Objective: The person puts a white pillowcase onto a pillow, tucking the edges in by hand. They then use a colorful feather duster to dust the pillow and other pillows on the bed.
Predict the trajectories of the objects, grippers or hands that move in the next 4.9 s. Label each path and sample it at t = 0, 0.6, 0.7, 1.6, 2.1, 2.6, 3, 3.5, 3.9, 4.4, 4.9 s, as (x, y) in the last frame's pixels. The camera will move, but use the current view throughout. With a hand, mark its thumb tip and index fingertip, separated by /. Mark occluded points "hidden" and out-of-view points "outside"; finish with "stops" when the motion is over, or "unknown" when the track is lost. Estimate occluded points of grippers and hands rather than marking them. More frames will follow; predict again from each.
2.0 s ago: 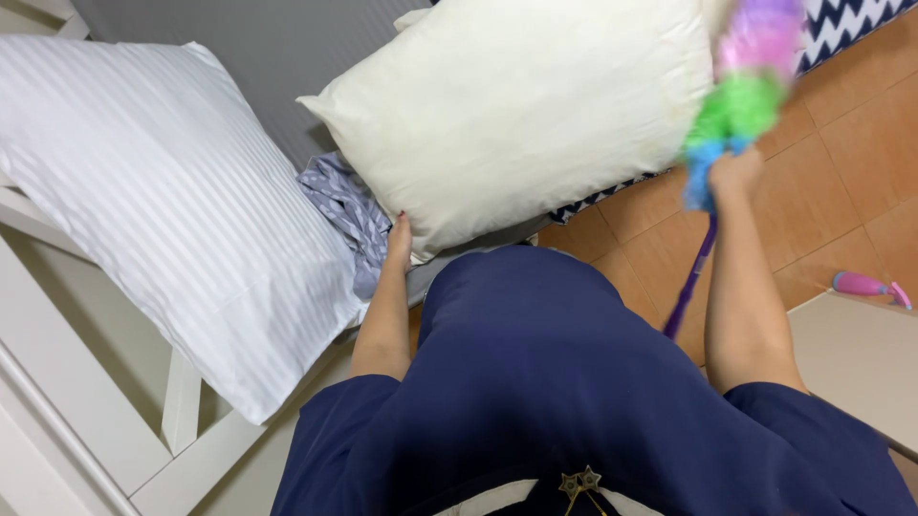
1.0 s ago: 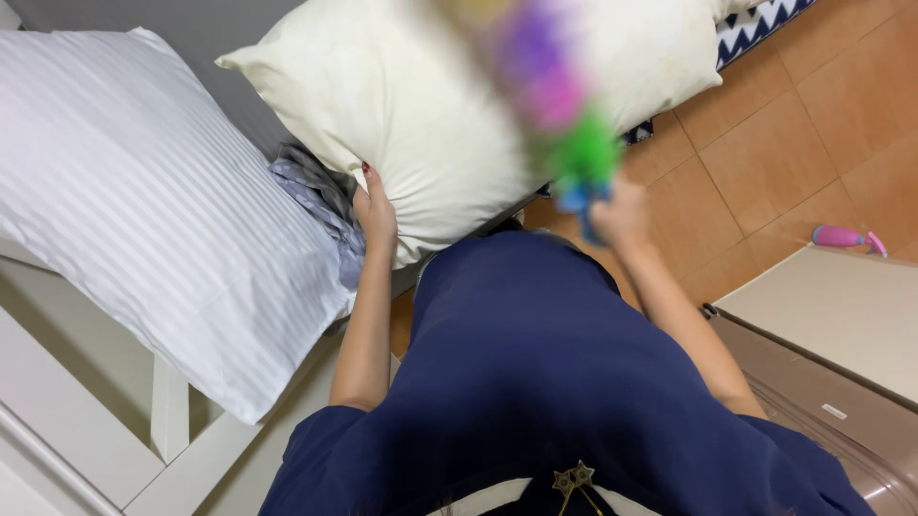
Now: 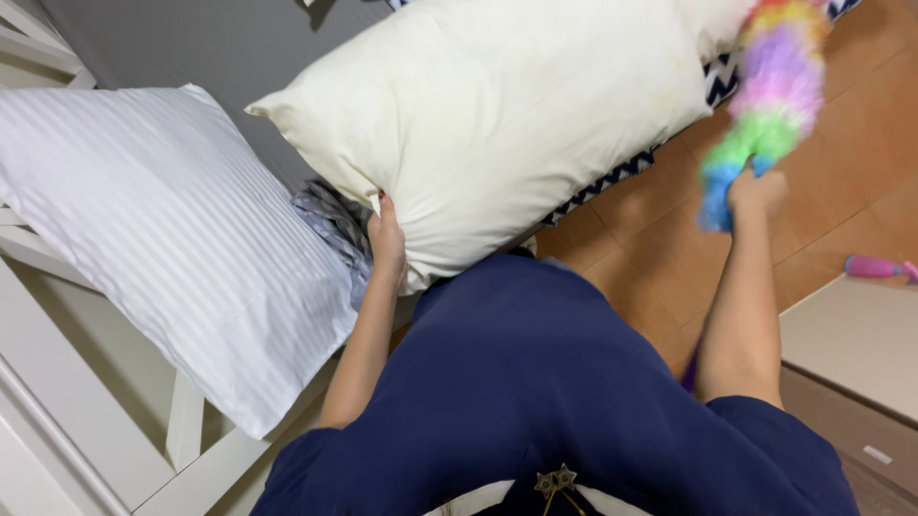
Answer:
rainbow feather duster with purple handle: (763, 129) (789, 83) (772, 86) (516, 161) (774, 91) (754, 95) (678, 34) (774, 80) (577, 147) outside (615, 32)
cream pillow: (495, 115) (500, 55) (508, 48) (508, 61) (510, 45) (506, 50) (510, 51) (515, 54) (507, 57) (473, 69) (465, 82)
left hand: (384, 194)/(401, 194) (363, 76)/(381, 39) (381, 100)/(398, 82) (391, 128)/(413, 131) (402, 145)/(425, 154) (410, 159)/(427, 172) (429, 157)/(437, 172) (434, 173)/(438, 189) (434, 176)/(439, 193) (432, 190)/(435, 204) (433, 200)/(435, 210)
right hand: (742, 165)/(747, 177) (761, 127)/(743, 136) (734, 138)/(718, 147) (547, 201)/(547, 194) (738, 131)/(740, 139) (726, 138)/(732, 145) (672, 93)/(667, 102) (748, 133)/(754, 138) (605, 182)/(603, 167) (760, 20)/(762, 15) (668, 67)/(678, 59)

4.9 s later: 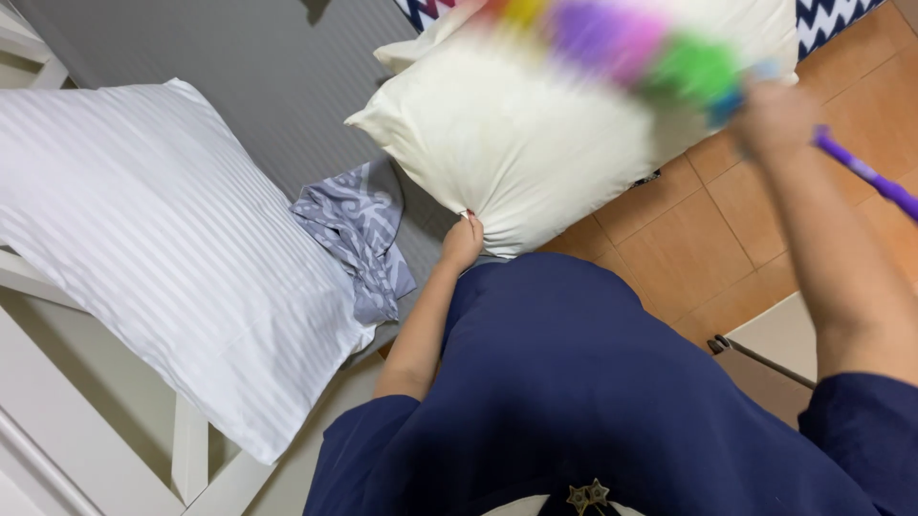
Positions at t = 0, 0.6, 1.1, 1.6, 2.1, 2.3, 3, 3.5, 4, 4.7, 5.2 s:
rainbow feather duster with purple handle: (688, 67) (530, 209) (554, 256) (540, 214) (586, 268) (581, 175) (685, 187) (630, 194) (667, 175) (866, 97) outside
cream pillow: (567, 112) (601, 101) (609, 179) (582, 195) (573, 134) (588, 90) (552, 42) (555, 20) outside (822, 128) outside
left hand: (474, 217)/(472, 226) (470, 236)/(465, 241) (515, 311)/(508, 303) (449, 371)/(449, 360) (417, 256)/(430, 253) (421, 200)/(440, 190) (429, 152)/(421, 164) (420, 120)/(426, 131) (434, 45)/(423, 38) (617, 217)/(660, 213) (796, 163)/(827, 146)
right hand: (740, 108)/(752, 101) (583, 243)/(565, 217) (613, 274)/(601, 266) (581, 255)/(580, 262) (639, 278)/(633, 276) (607, 228)/(596, 224) (662, 217)/(661, 218) (632, 241)/(639, 221) (660, 201)/(651, 202) (841, 52)/(800, 61) outside

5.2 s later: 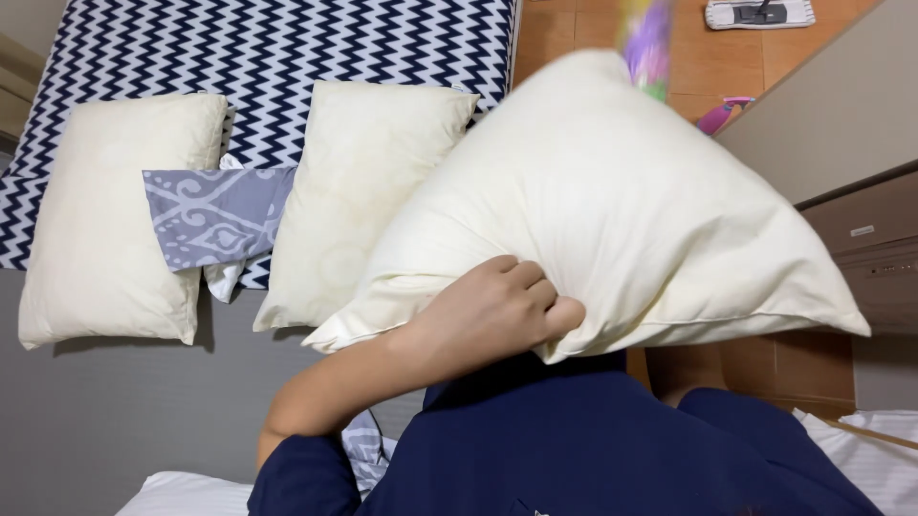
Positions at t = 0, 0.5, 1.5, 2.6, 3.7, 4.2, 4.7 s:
rainbow feather duster with purple handle: (648, 75) (591, 55) (452, 314) (530, 285) (641, 284) (629, 213) (493, 269)
cream pillow: (595, 215) (435, 142) (424, 187) (446, 218) (453, 216) (441, 224) (449, 199)
left hand: (545, 327)/(546, 314) (400, 230)/(400, 228) (356, 292)/(348, 298) (376, 286)/(360, 300) (349, 298)/(349, 311) (349, 308)/(348, 313) (367, 314)/(379, 313)
right hand: outside (553, 34)/(562, 39) (496, 320)/(479, 306) (562, 306)/(554, 285) (632, 314)/(640, 309) (638, 244)/(644, 248) (545, 269)/(523, 245)

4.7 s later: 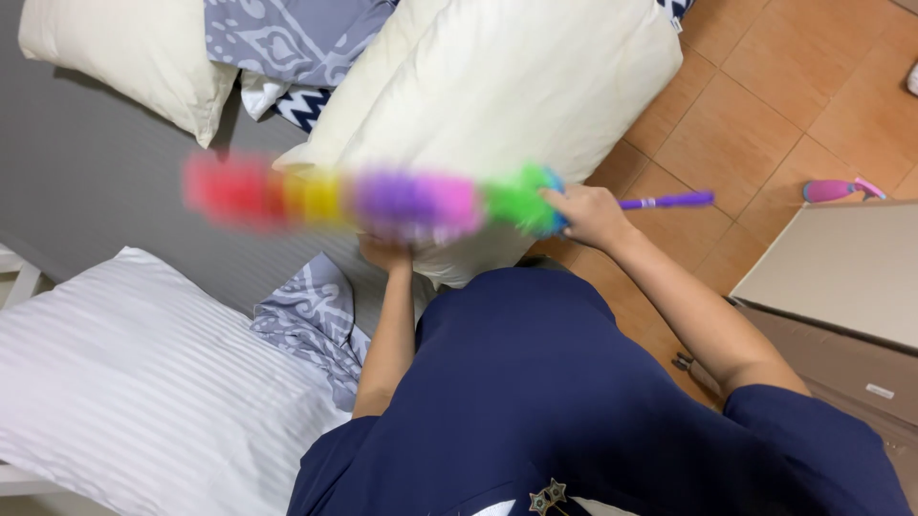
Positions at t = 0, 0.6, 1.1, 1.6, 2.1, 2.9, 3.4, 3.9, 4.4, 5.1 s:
rainbow feather duster with purple handle: (511, 201) (561, 101) (702, 69) (605, 147) (530, 185) (608, 185) (648, 146) (681, 164) (661, 172) (653, 103)
cream pillow: (509, 107) (480, 115) (497, 121) (491, 125) (507, 105) (482, 119) (467, 129) (468, 145) (468, 111) (469, 116)
left hand: (359, 217)/(372, 218) (346, 215)/(353, 218) (356, 212)/(359, 214) (358, 213)/(358, 214) (360, 204)/(363, 209) (355, 208)/(357, 213) (354, 212)/(359, 218) (355, 215)/(358, 217) (340, 212)/(339, 213) (341, 208)/(350, 215)
right hand: (567, 215)/(552, 183) (583, 152)/(582, 138) (678, 114)/(685, 113) (630, 180)/(630, 164) (561, 221)/(555, 197) (628, 217)/(633, 198) (650, 188)/(659, 183) (669, 203)/(677, 201) (654, 191)/(656, 205) (655, 145)/(659, 152)

